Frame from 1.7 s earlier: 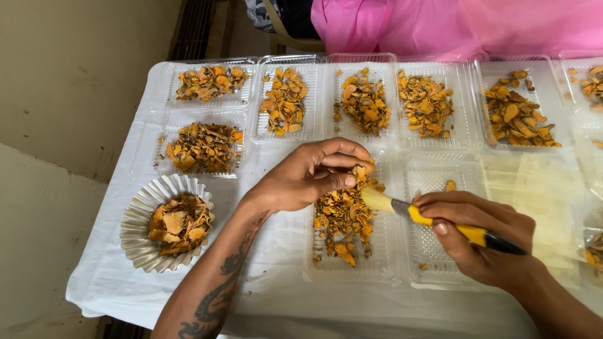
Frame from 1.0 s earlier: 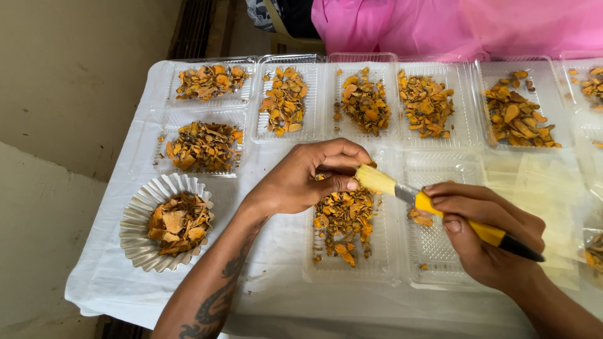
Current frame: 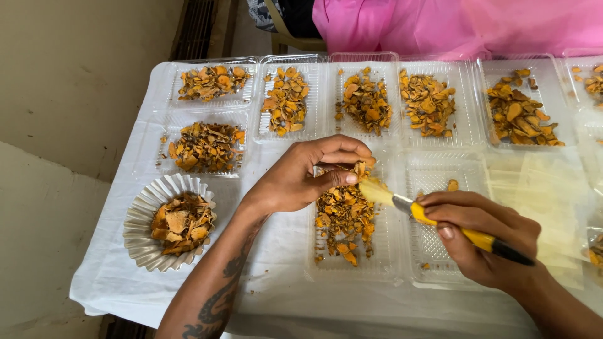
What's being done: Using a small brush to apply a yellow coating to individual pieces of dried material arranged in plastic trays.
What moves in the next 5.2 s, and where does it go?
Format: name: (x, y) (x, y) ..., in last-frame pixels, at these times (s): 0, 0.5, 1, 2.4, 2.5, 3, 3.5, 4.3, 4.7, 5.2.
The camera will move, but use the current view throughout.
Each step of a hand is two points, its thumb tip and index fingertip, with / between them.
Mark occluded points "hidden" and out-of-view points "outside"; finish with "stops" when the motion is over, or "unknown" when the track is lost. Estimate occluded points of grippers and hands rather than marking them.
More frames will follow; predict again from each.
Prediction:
yellow-handled paintbrush: (443, 221) (451, 214) (449, 209) (442, 221) (446, 209) (445, 215) (435, 219) (429, 223) (436, 216) (436, 215)
left hand: (357, 179)/(370, 158) (358, 180)/(366, 169) (365, 170)/(361, 167) (354, 177)/(364, 151) (354, 183)/(366, 155) (353, 177)/(367, 155) (356, 173)/(367, 154) (355, 174)/(368, 153) (358, 177)/(369, 154) (352, 177)/(363, 155)
right hand: (444, 222)/(430, 216) (456, 217)/(442, 209) (451, 215)/(440, 206) (443, 220)/(430, 212) (454, 216)/(442, 205) (449, 214)/(435, 208) (437, 218)/(426, 213) (428, 225)/(416, 214) (438, 226)/(428, 213) (440, 224)/(429, 212)

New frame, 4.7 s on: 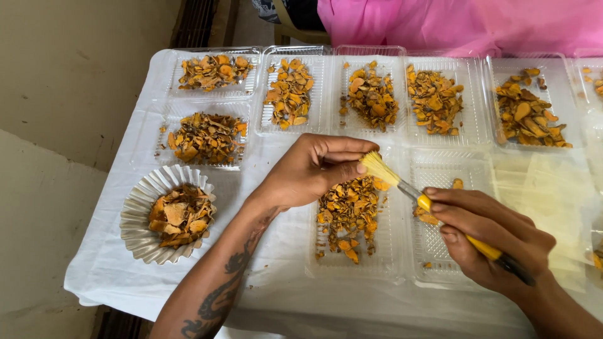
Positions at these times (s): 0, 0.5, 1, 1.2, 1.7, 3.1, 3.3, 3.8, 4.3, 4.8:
yellow-handled paintbrush: (445, 215) (446, 213) (475, 211) (502, 202) (477, 198) (465, 167) (455, 172) (447, 185) (433, 186) (428, 187)
dried turmeric slice: (364, 158) (362, 159) (378, 168) (404, 187) hidden hidden hidden hidden hidden hidden
left hand: (364, 173)/(376, 149) (358, 172)/(370, 150) (369, 179)/(383, 157) (392, 197)/(411, 181) (345, 157)/(348, 155) (335, 171)/(346, 166) (344, 211)/(353, 186) (341, 172)/(347, 164) (334, 185)/(341, 179) (332, 179)/(345, 170)
right hand: (447, 225)/(437, 211) (449, 223)/(439, 210) (479, 206)/(465, 209) (513, 193)/(498, 190) (484, 193)/(468, 188) (449, 166)/(452, 155) (440, 173)/(441, 163) (434, 189)/(433, 177) (422, 191)/(421, 181) (418, 193)/(416, 183)

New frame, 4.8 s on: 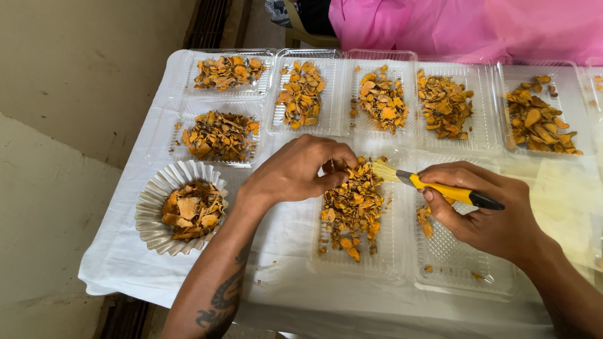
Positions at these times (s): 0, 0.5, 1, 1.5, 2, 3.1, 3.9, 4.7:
yellow-handled paintbrush: (437, 187) (438, 205) (452, 201) (466, 191) (453, 202) (448, 210) (444, 210) (448, 199)
left hand: (342, 178)/(354, 170) (359, 176)/(369, 168) (357, 194)/(375, 166) (363, 172)/(376, 156) (362, 171)/(372, 153) (366, 168)/(372, 153) (367, 166)/(364, 162) (365, 169)/(375, 153)
right hand: (427, 194)/(426, 183) (428, 208)/(423, 198) (441, 204)/(439, 190) (461, 191)/(456, 182) (450, 204)/(440, 192) (441, 216)/(430, 203) (439, 213)/(433, 201) (447, 203)/(441, 189)

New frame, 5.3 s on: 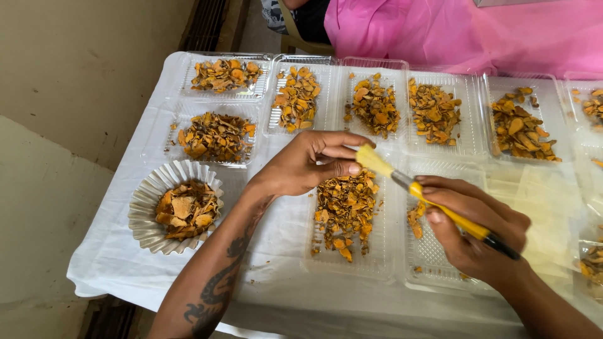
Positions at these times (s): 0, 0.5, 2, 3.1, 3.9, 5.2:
yellow-handled paintbrush: (435, 202) (442, 208) (430, 217) (446, 192) (446, 205) (439, 199)
dried turmeric slice: (360, 156) (360, 156) (369, 155) (363, 146) (360, 153) (371, 150)
left hand: (358, 173)/(373, 144) (355, 159)/(365, 151) (362, 160)/(372, 150) (364, 157)/(368, 143) (361, 167)/(369, 146) (363, 168)/(376, 141)
right hand: (433, 208)/(425, 195) (435, 208)/(428, 198) (422, 217)/(414, 209) (446, 195)/(436, 183) (443, 205)/(434, 195) (438, 203)/(427, 188)

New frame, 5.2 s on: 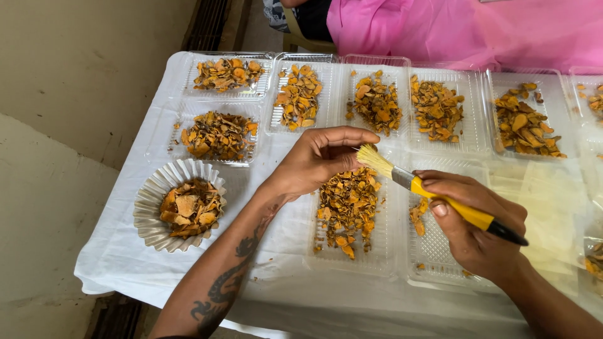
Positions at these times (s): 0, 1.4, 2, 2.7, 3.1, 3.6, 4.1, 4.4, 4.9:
yellow-handled paintbrush: (440, 196) (483, 190) (477, 190) (451, 200) (449, 202) (450, 205) (442, 202) stops
dried turmeric slice: (371, 148) hidden (443, 244) stops
left hand: (364, 165)/(377, 139) (408, 217)/(417, 193) (351, 190)/(356, 188) (360, 181)/(367, 171) (359, 168)/(370, 163) (360, 175)/(365, 169) (360, 176)/(370, 167) (361, 173)/(368, 166) (354, 165)/(359, 165)
right hand: (439, 200)/(428, 186) (480, 187)/(473, 177) (475, 185)/(468, 175) (446, 198)/(439, 189) (445, 201)/(437, 190) (443, 203)/(434, 196) (437, 200)/(428, 192) stops

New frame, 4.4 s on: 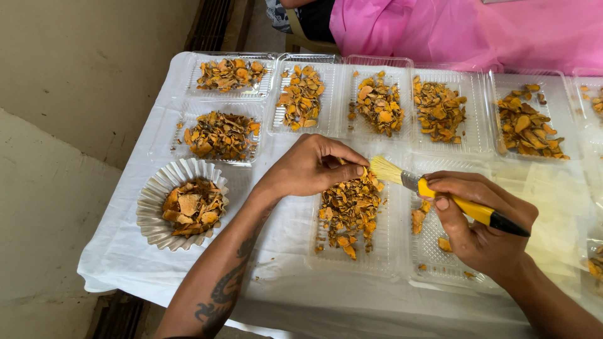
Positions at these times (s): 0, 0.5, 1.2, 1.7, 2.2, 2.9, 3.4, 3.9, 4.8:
yellow-handled paintbrush: (447, 198) (445, 199) (446, 200) (442, 205) (451, 202) (449, 199) (454, 194) (436, 201) (447, 210)
left hand: (363, 173)/(369, 166) (356, 165)/(361, 165) (344, 198)/(354, 197) (361, 174)/(364, 169) (370, 176)/(371, 167) (365, 166)/(376, 145) (365, 163)/(375, 138) (365, 164)/(374, 142) (367, 163)/(378, 144)
right hand: (441, 195)/(434, 187) (438, 197)/(432, 189) (439, 198)/(433, 189) (438, 204)/(428, 195) (446, 200)/(438, 193) (448, 200)/(438, 189) (456, 201)/(447, 185) (436, 209)/(428, 193) (443, 209)/(431, 198)

